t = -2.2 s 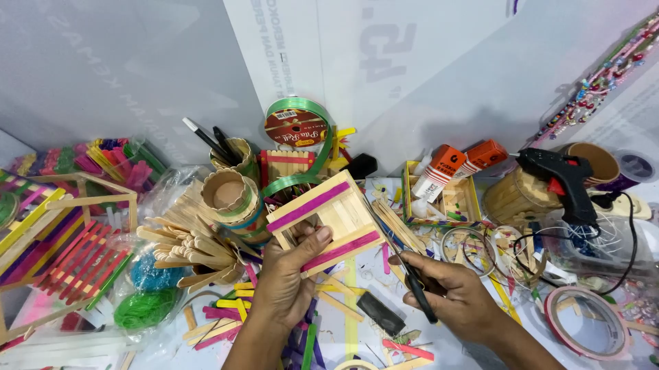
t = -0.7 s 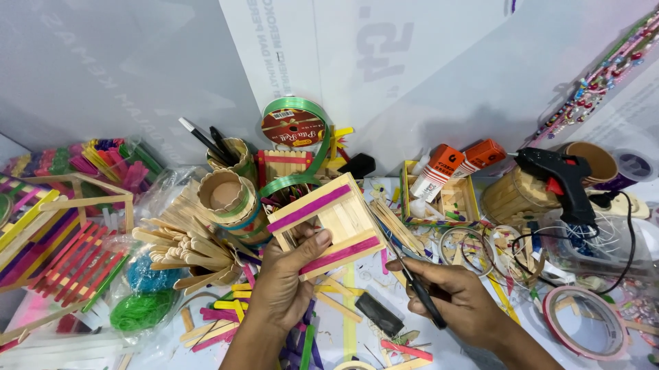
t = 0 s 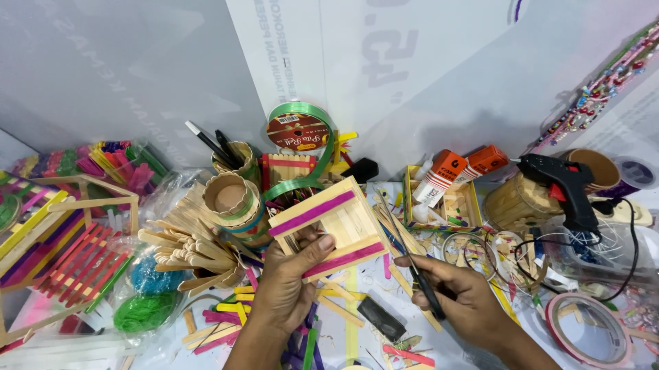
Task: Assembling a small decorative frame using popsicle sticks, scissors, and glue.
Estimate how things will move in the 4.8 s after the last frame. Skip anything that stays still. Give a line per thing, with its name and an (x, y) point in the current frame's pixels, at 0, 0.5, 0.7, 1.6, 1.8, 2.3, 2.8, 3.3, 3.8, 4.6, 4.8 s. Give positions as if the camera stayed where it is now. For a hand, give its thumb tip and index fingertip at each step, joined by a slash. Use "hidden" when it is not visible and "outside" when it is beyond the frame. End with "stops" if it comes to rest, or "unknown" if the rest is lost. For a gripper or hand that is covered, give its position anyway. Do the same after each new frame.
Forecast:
popsicle stick box frame with purple and yellow rim: (329, 229) (333, 231) (326, 228) (322, 226) (319, 224) (317, 224) (342, 236) (406, 279) (401, 266) (413, 263) (411, 263)
black-handled scissors: (413, 265) (424, 265) (405, 274) (404, 277) (406, 283) (401, 282) (405, 291) stops
left hand: (331, 241)/(311, 236) (342, 248)/(331, 239) (337, 241)/(321, 237) (322, 238)/(309, 227) (319, 234)/(304, 226) (318, 235)/(304, 223) (358, 262)/(343, 231) (390, 288)/(374, 236) (355, 249)/(352, 223) (377, 265)/(362, 219) (374, 261)/(358, 217)
right hand: (412, 295)/(399, 260) (417, 283)/(410, 249) (414, 304)/(401, 271) (416, 296)/(408, 271) (415, 292)/(414, 282) (425, 282)/(417, 279) (422, 279)/(411, 258) (429, 282)/(429, 249) (454, 269)/(456, 252) (469, 246)/(416, 241) (465, 245)/(423, 229)

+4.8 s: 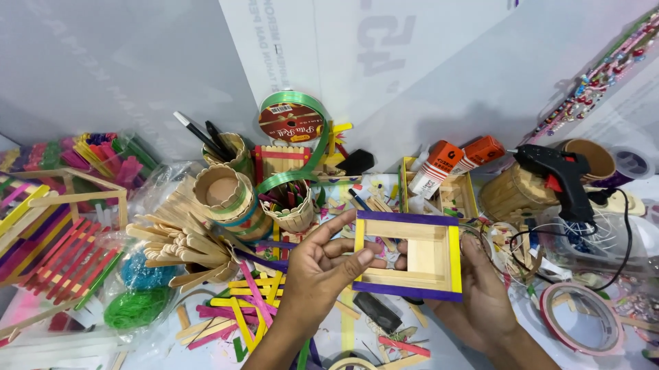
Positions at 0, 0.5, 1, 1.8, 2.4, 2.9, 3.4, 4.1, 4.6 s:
popsicle stick box frame with purple and yellow rim: (408, 255) (408, 257) (395, 246) (397, 253) (398, 257) (394, 263) (389, 268) (387, 275) (395, 269)
left hand: (370, 254)/(353, 209) (369, 252)/(358, 214) (351, 235)/(349, 219) (340, 237)/(356, 218) (341, 241)/(356, 228) (375, 258)/(371, 238) (370, 255)/(370, 246) (378, 266)/(380, 248) (375, 262)/(375, 246)
right hand: (462, 236)/(420, 221) (464, 238)/(409, 233) (445, 293)/(436, 207) (449, 303)/(436, 213) (448, 308)/(425, 218) (447, 315)/(425, 222) (437, 321)/(430, 221) (443, 327)/(427, 228) (455, 315)/(427, 227)

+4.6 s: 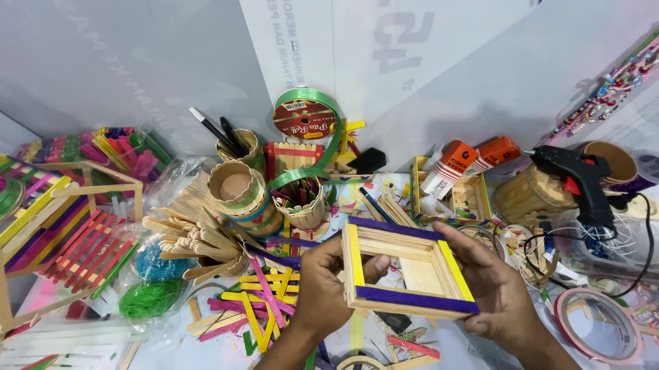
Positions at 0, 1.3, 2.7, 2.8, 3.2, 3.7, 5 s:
popsicle stick box frame with purple and yellow rim: (407, 267) (401, 251) (408, 237) (421, 246) (424, 249) (433, 227) (410, 246)
left hand: (387, 260)/(387, 244) (388, 263)/(387, 249) (414, 284)/(373, 222) (419, 287)/(377, 223) (406, 273)/(377, 227) (388, 253)/(365, 206) (385, 251)/(371, 208)
right hand: (468, 315)/(439, 226) (457, 295)/(424, 235) (420, 298)/(422, 236) (421, 297)/(418, 259) (424, 285)/(427, 260) (452, 262)/(436, 253) (433, 268)/(422, 251)

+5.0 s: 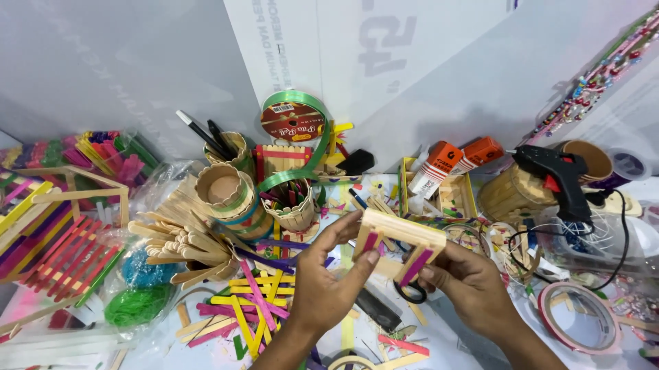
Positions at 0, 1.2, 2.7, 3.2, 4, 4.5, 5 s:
popsicle stick box frame with purple and yellow rim: (399, 247) (405, 246) (413, 215) (365, 248) (260, 224) (385, 274) (365, 290)
left hand: (375, 252)/(361, 210) (365, 262)/(373, 242) (341, 239)/(338, 217) (335, 230)/(331, 197) (208, 221)/(189, 190) (346, 235)/(346, 217) (296, 290)/(300, 278)
right hand: (423, 268)/(411, 251) (447, 245)/(430, 219) (452, 248)/(447, 208) (401, 295)/(400, 241) (382, 294)/(373, 264) (400, 276)/(390, 270) (374, 294)/(374, 259)

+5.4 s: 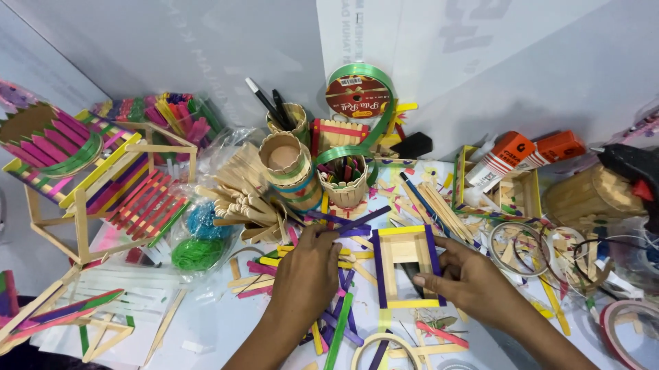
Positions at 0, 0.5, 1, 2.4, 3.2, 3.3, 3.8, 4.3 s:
yellow popsicle stick: hidden hidden hidden (382, 231) (332, 253) stops
pink popsicle stick: hidden hidden hidden (330, 322) (342, 298) (342, 296) (343, 296) (343, 286)
left hand: (337, 249)/(336, 234) (335, 265)/(341, 256) (332, 257)/(340, 255) (330, 224)/(329, 204) (347, 302)/(336, 305) (346, 302)/(341, 302) (355, 298)/(342, 291) (349, 286)/(347, 277)
right hand: (417, 276)/(430, 232) (428, 278)/(430, 238) (437, 273)/(437, 236) (410, 259)/(399, 246) (407, 267)/(394, 254) (412, 268)/(404, 255) (415, 268)/(407, 255) (422, 267)/(412, 255)

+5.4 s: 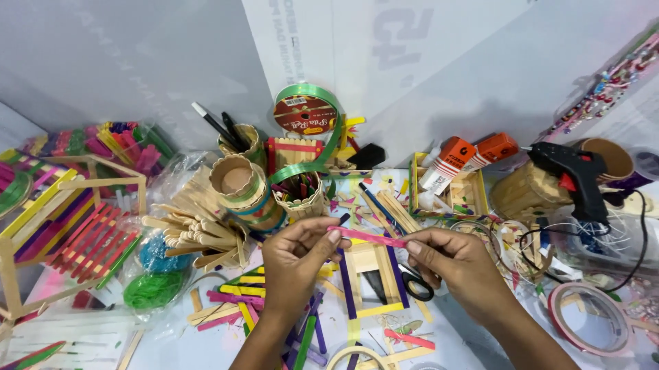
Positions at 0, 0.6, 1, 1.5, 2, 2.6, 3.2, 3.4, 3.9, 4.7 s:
pink popsicle stick: (368, 237) (366, 239) (337, 258) (282, 256) stops
pink popsicle stick: hidden hidden (283, 303) (283, 303) (283, 286) (305, 265) (300, 260) stops
left hand: (337, 233)/(340, 224) (324, 235)/(327, 221) (256, 242)/(269, 228) (256, 305)/(261, 289) (254, 303)/(259, 291) (268, 300)/(276, 282) (270, 285)/(271, 266) (256, 296)/(261, 286) (267, 303)/(262, 297) (265, 295)/(267, 290)
right hand: (411, 246)/(399, 245) (409, 245)/(408, 253) (375, 252)/(377, 262) (384, 266)/(378, 253) (409, 268)/(403, 253) (405, 275)/(399, 264) (394, 287)/(388, 282) (399, 288)/(392, 279) stops

